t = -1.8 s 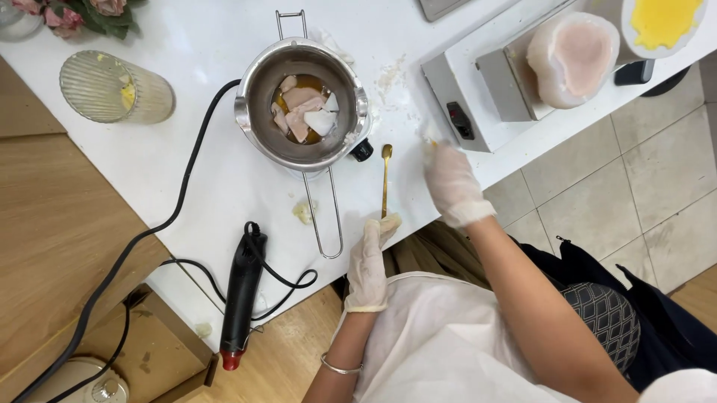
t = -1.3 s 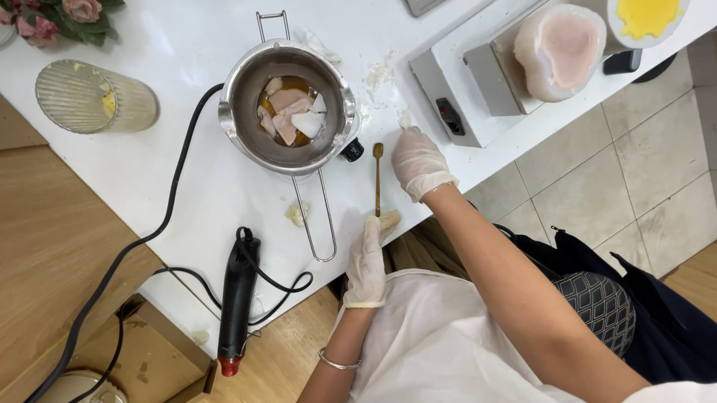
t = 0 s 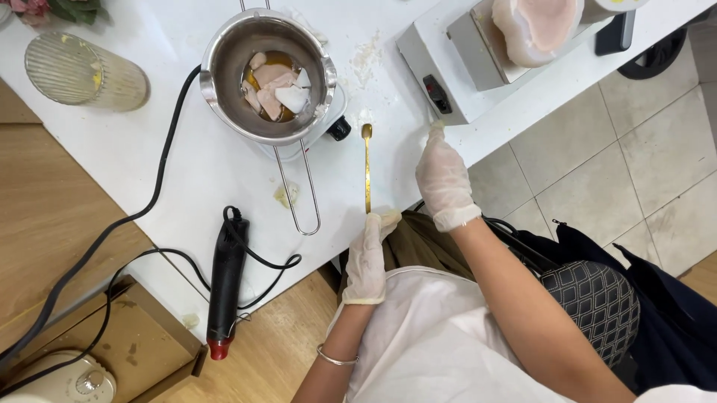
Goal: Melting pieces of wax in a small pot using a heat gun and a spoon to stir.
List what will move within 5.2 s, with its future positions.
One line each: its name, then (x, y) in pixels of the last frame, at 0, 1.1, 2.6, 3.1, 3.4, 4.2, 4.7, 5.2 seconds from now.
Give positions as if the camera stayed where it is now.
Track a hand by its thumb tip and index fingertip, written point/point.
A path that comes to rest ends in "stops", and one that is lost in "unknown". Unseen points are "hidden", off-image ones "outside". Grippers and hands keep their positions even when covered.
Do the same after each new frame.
yellow-handled craft knife: (434, 125) (396, 118) (389, 42) (383, 65) (383, 67) (356, 71) (331, 83) (346, 93)
left hand: (370, 216)/(394, 213) (394, 213)/(395, 192) (408, 122)/(367, 88) (420, 103)/(372, 74) (419, 92)/(385, 73) (388, 96)/(342, 70) (293, 112)/(255, 80) (294, 118)/(258, 78)
right hand: (435, 151)/(446, 121) (396, 129)/(394, 115) (406, 61)/(403, 53) (405, 81)/(399, 72) (398, 80)/(396, 76) (393, 95)/(367, 63) (355, 99)/(349, 78) (376, 108)/(368, 94)

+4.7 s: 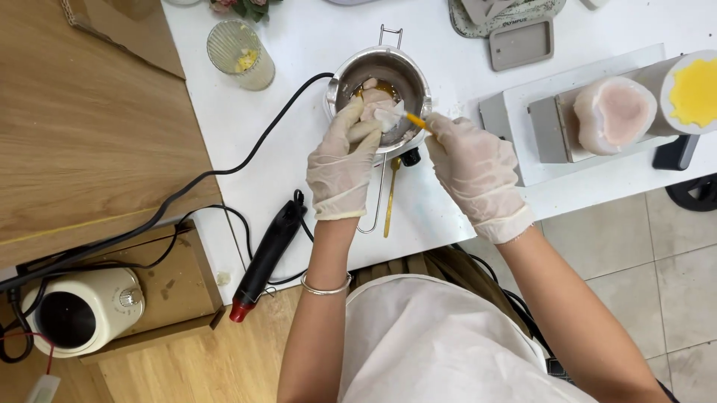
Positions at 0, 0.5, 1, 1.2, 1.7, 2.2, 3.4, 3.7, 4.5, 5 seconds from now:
yellow-handled craft knife: (416, 120) (426, 131) (480, 145) (477, 119) (460, 132) (456, 148) (412, 149) (410, 142) (435, 139) (461, 99)
left hand: (380, 132)/(358, 100) (381, 137)/(365, 99) (448, 199)/(450, 160) (449, 189)/(435, 143) (445, 166)/(435, 136) (460, 160)/(435, 136) (368, 137)/(334, 106) (349, 125)/(337, 106) (344, 123)/(353, 97) (471, 203)/(451, 177)
right hand: (431, 138)/(431, 121) (445, 149)/(444, 137) (480, 158)/(487, 154) (485, 142)/(484, 137) (468, 153)/(470, 141) (461, 165)/(463, 150) (425, 173)/(433, 147) (417, 165)/(422, 138) (442, 168)/(450, 150) (472, 113)/(471, 112)

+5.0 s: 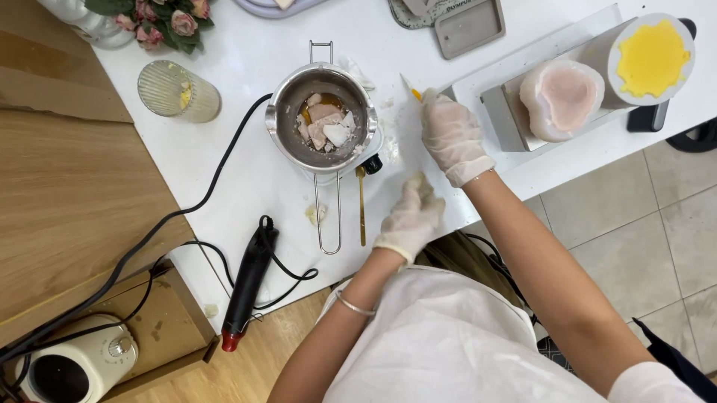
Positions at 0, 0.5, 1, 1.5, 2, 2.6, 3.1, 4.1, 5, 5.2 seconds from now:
yellow-handled craft knife: (417, 94) (409, 119) (408, 119) (403, 133) (410, 123) (447, 149) (414, 167) (360, 138) (340, 157) (386, 138)
steel melting pot with wax pieces: (322, 118) (319, 117) (317, 116) (306, 120) (314, 122) stops
small white hot plate with black knob: (339, 151) (337, 150) (334, 149) (323, 152) (329, 157) stops
left hand: (439, 202)/(419, 175) (390, 166)/(377, 144) (376, 170)/(364, 150) (359, 184)/(348, 161) (375, 200)/(376, 192) (414, 193)/(390, 155) (415, 183)/(384, 154) (291, 154)/(289, 127) (245, 149)/(282, 122) (298, 177)/(296, 138)
right hand: (430, 107)/(429, 106) (437, 126)/(426, 123) (434, 116)/(419, 112) (424, 124)/(411, 124) (433, 131)/(425, 129) (463, 171)/(457, 150) (431, 179)/(425, 168) (382, 156)/(374, 127) (366, 176)/(349, 144) (402, 160)/(405, 138)

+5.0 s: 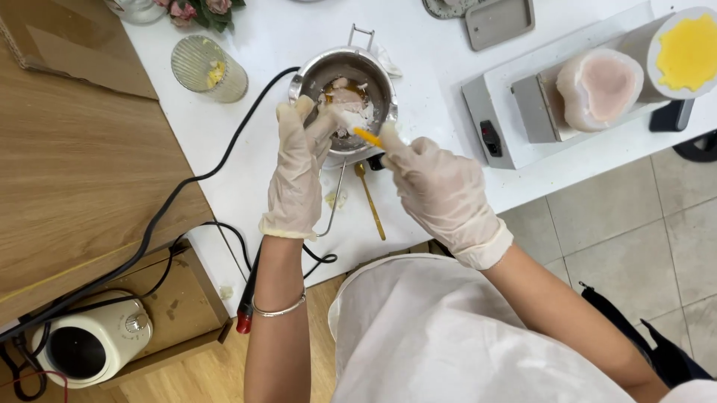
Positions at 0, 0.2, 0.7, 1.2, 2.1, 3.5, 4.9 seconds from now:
yellow-handled craft knife: (369, 138) (417, 121) (437, 113) (426, 132) (422, 128) (459, 92) (427, 137)
left hand: (277, 121)/(307, 101) (330, 153)/(323, 117) (433, 214)/(413, 182) (418, 186)/(409, 143) (426, 185)/(407, 142) stops
right hand: (393, 160)/(380, 125) (431, 144)/(437, 122) (457, 129)/(447, 105) (445, 152)/(435, 131) (449, 147)/(432, 121) (462, 115)/(466, 100) (448, 139)/(434, 133)

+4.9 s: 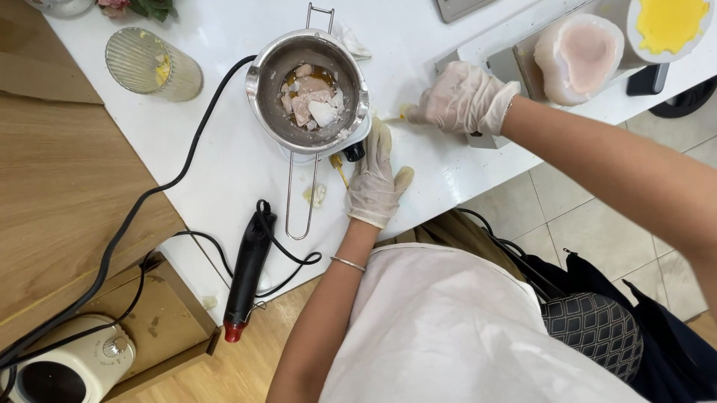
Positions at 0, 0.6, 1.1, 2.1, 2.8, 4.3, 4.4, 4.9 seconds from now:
yellow-handled craft knife: (402, 116) (434, 125) (420, 137) (417, 139) (413, 138) (412, 156) (384, 136) (334, 120)
left hand: (410, 172)/(381, 127) (405, 180)/(385, 139) (408, 181)/(385, 140) (408, 180)/(386, 138) (410, 178)/(389, 137) (405, 171)/(373, 120) (364, 151)/(337, 103) (250, 109)/(281, 92)
right hand: (425, 117)/(410, 112) (451, 126)/(441, 123) (435, 145)/(429, 136) (446, 147)/(426, 127) (441, 154)/(422, 134) (430, 176)/(420, 150) (402, 157)/(393, 133) (364, 143)/(349, 113)

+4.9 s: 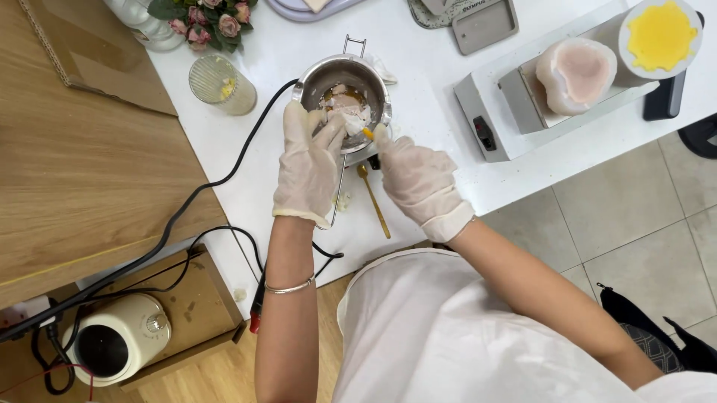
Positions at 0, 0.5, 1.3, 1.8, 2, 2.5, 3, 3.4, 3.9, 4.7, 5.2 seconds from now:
yellow-handled craft knife: (369, 134) (352, 150) (508, 187) (481, 183) (496, 184) (488, 175) (502, 190) (474, 170) (482, 155) (446, 139) (439, 138)
left hand: (303, 119)/(327, 110) (288, 110)/(323, 109) (431, 222)/(423, 199) (429, 235)/(413, 213) (424, 237)/(409, 215) (423, 237)/(409, 216) (426, 240)/(413, 221) (428, 237)/(413, 219) (429, 224)/(412, 198) (426, 227)/(412, 185) (426, 225)/(414, 186)
right hand: (393, 154)/(382, 129) (376, 172)/(363, 141) (508, 209)/(518, 188) (491, 202)/(495, 187) (501, 203)/(502, 186) (500, 193)/(497, 174) (506, 196)/(503, 189) (480, 179)/(477, 170) (492, 164)/(488, 158) (463, 147)/(460, 132) (458, 142)/(447, 133)

